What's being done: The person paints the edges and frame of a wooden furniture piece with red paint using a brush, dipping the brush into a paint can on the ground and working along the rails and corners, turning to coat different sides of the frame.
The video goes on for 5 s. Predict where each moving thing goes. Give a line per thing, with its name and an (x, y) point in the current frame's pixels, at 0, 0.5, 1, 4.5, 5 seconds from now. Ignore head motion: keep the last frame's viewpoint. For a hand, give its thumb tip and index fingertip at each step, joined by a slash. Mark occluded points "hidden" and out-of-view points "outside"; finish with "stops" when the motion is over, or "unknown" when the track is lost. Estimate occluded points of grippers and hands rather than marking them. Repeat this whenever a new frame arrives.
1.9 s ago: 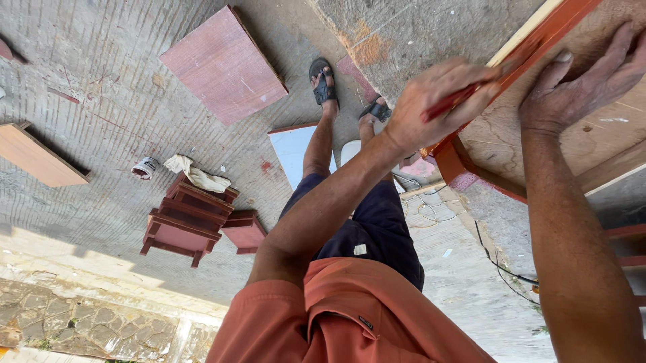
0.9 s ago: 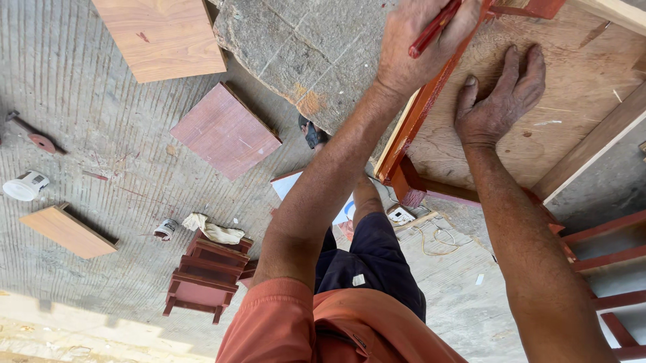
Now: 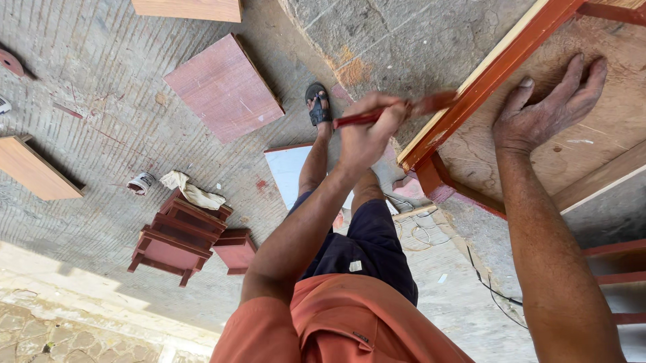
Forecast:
red-handled paintbrush: (396, 111) (375, 156) (401, 147) (366, 173) (362, 171)
left hand: (404, 113)/(406, 111) (378, 159)/(380, 156) (409, 149)/(408, 141) (378, 173)/(378, 171) (374, 173)/(373, 170)
right hand: (530, 79)/(585, 55) (539, 78)/(591, 51) (541, 75)/(597, 46) unknown

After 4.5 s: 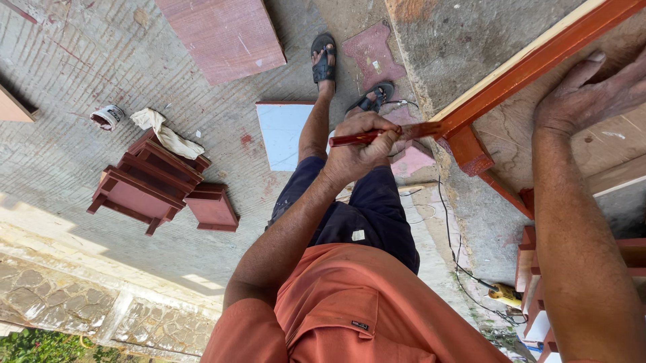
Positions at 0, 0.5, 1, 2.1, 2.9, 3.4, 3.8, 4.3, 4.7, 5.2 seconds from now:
red-handled paintbrush: (386, 135) (379, 134) (381, 136) (384, 163) (401, 153) (389, 135) (491, 67) (526, 41) (346, 145) (272, 171)
left hand: (399, 137)/(397, 135) (392, 137)/(390, 135) (394, 138)/(392, 135) (392, 163)/(394, 154) (406, 153)/(409, 142) (405, 137)/(400, 127) (516, 67)/(511, 58) (547, 41)/(557, 24) (350, 149)/(347, 142) (274, 171)/(274, 164)

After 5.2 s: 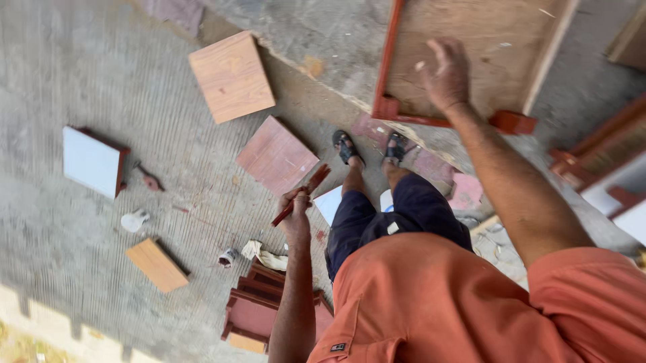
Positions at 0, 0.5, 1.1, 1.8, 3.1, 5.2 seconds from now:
red-handled paintbrush: (301, 196) (304, 190) (318, 193) (319, 186) (327, 184) outside
small wooden table with red-painted frame: (469, 45) (469, 45) (468, 43) (468, 41) (489, 17) (500, 23)
left hand: (300, 193)/(301, 191) (304, 187)/(305, 185) (318, 188)/(319, 186) (321, 184)/(322, 182) (328, 179)/(328, 176) outside
right hand: (417, 64)/(429, 38) (460, 147)/(484, 125) (490, 119)/(528, 89) (494, 110)/(526, 84) (569, 62)/(595, 36) (463, 25)/(497, 2)

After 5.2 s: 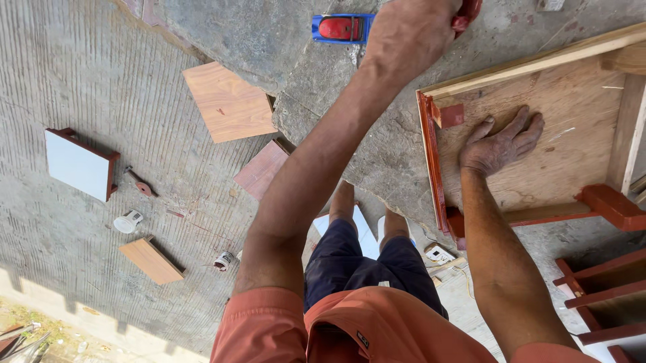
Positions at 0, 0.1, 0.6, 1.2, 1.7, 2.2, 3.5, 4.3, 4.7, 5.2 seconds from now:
red-handled paintbrush: (466, 14) (443, 16) (391, 33) (404, 147) (402, 147) (410, 151) (409, 143) (388, 120) (431, 109) (408, 123)
left hand: (455, 14)/(456, 7) (445, 14)/(443, 6) (386, 32)/(389, 22) (405, 150)/(401, 144) (410, 153)/(404, 148) (417, 157)/(411, 150) (410, 147)/(407, 139) (393, 127)/(390, 119) (430, 120)/(434, 100) (406, 131)/(416, 114)
right hand: (492, 117)/(532, 104) (490, 119)/(530, 107) (495, 118)/(532, 109) (509, 115)/(547, 106) (512, 113)/(550, 104) (513, 112)/(550, 104) (514, 114)/(551, 105) (501, 119)/(540, 109) (492, 123)/(530, 115) (488, 123)/(524, 116)

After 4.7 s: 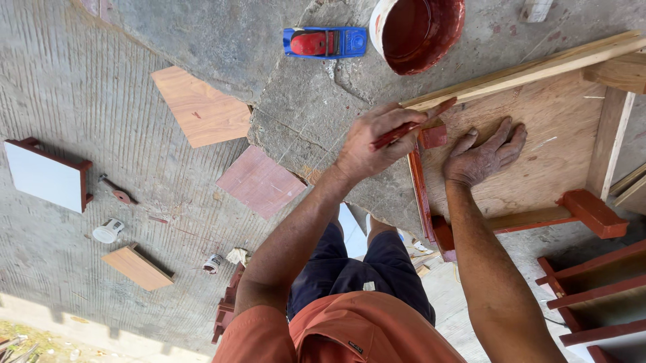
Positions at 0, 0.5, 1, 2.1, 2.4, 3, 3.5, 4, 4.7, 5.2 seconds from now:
red-handled paintbrush: (414, 124) (391, 139) (411, 128) (381, 106) (383, 93) (369, 98) (389, 100) (388, 109) (396, 107) (375, 98)
left hand: (413, 136)/(417, 115) (389, 147)/(398, 131) (403, 138)/(413, 119) (377, 99)/(383, 102) (382, 89)/(388, 93) (381, 86)/(385, 96) (395, 95)/(392, 97) (399, 105)/(402, 109) (397, 97)/(405, 104) (375, 92)/(384, 102)

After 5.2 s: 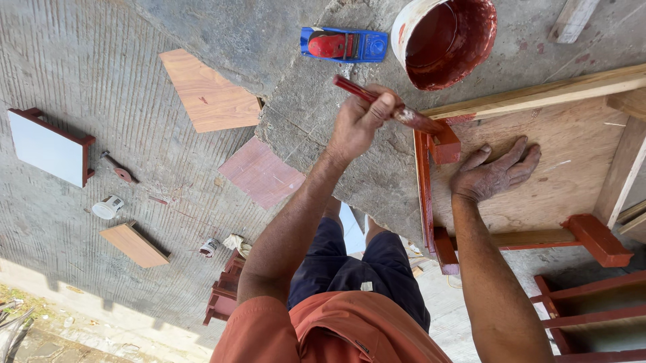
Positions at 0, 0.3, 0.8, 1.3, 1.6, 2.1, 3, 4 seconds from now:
red-handled paintbrush: (389, 105) (383, 104) (391, 115) (388, 98) (388, 108) (259, 190) (255, 242) (310, 242)
small wooden table with red-painted frame: (526, 168) (526, 168) (526, 168) (526, 168) (526, 168) (523, 167) (528, 211) (503, 185)
left hand: (390, 100)/(398, 109) (389, 103)/(397, 111) (398, 106)/(404, 112) (393, 98)/(403, 102) (388, 108)/(401, 110) (237, 184)/(251, 184) (227, 245)/(243, 245) (287, 239)/(302, 237)
right hand: (490, 143)/(527, 139) (491, 143)/(527, 139) (491, 144)/(528, 139) (491, 143)/(527, 139) (489, 142)/(527, 136) (459, 121)/(504, 115) (423, 236)/(453, 220) (494, 249)/(500, 230)

